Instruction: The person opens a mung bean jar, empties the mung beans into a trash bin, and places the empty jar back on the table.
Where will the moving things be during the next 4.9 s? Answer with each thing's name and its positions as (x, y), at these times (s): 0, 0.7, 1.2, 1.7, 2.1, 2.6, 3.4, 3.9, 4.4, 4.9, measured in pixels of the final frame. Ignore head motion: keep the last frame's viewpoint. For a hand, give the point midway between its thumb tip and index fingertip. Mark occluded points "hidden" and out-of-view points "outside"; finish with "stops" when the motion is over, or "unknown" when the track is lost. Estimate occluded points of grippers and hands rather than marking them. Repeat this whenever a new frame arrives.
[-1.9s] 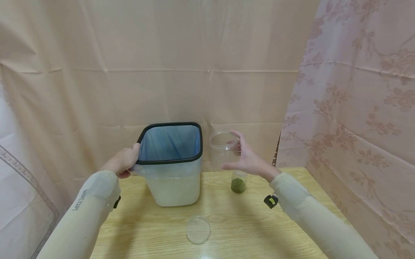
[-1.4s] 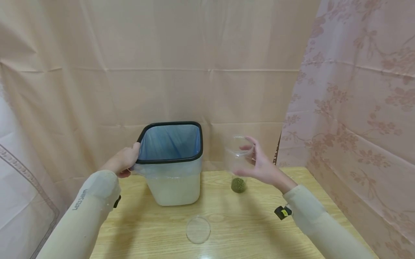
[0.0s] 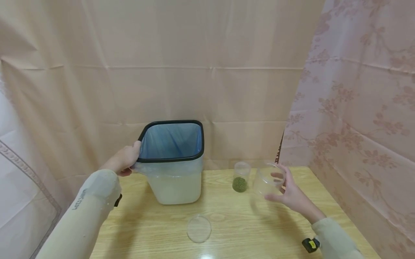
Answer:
wide empty clear plastic jar: (268, 181) (271, 192) (273, 195) (274, 197) (273, 196) (273, 197) (277, 199) stops
left hand: (140, 150) (141, 150) (141, 150) (141, 150) (141, 150) (141, 149) (140, 150) (139, 150) (135, 145) (138, 137)
right hand: (271, 179) (275, 191) (276, 195) (278, 197) (277, 198) (277, 198) (277, 199) (280, 195) (279, 188) (280, 181)

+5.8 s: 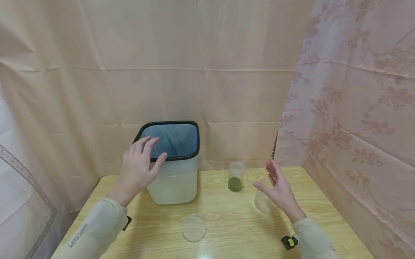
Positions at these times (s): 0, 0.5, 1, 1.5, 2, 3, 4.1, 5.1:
left hand: (162, 148) (169, 158) (176, 165) (180, 172) (186, 181) (195, 192) (208, 200) (204, 210)
right hand: (263, 171) (257, 169) (253, 169) (250, 169) (245, 170) (241, 172) (237, 176) (233, 180)

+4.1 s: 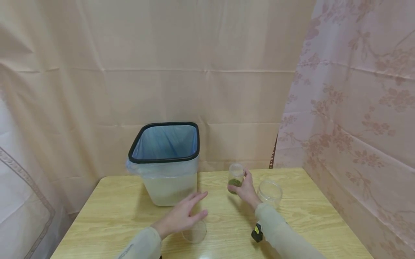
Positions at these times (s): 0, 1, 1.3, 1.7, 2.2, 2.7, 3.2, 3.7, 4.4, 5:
small clear jar of green mung beans: (235, 179) (233, 185) (232, 188) (230, 191) (224, 195) (223, 204) (221, 208) (220, 210) (219, 216) (219, 219)
small translucent screw lid: (236, 168) (235, 174) (233, 178) (230, 182) (221, 189) (218, 201) (215, 205) (212, 205) (210, 214) (209, 218)
left hand: (208, 202) (204, 212) (205, 212) (211, 208) (213, 202) (219, 202) (220, 205) (217, 205) (218, 215) (216, 221)
right hand: (237, 177) (233, 181) (231, 184) (228, 186) (220, 193) (217, 204) (216, 209) (218, 211) (215, 218) (216, 223)

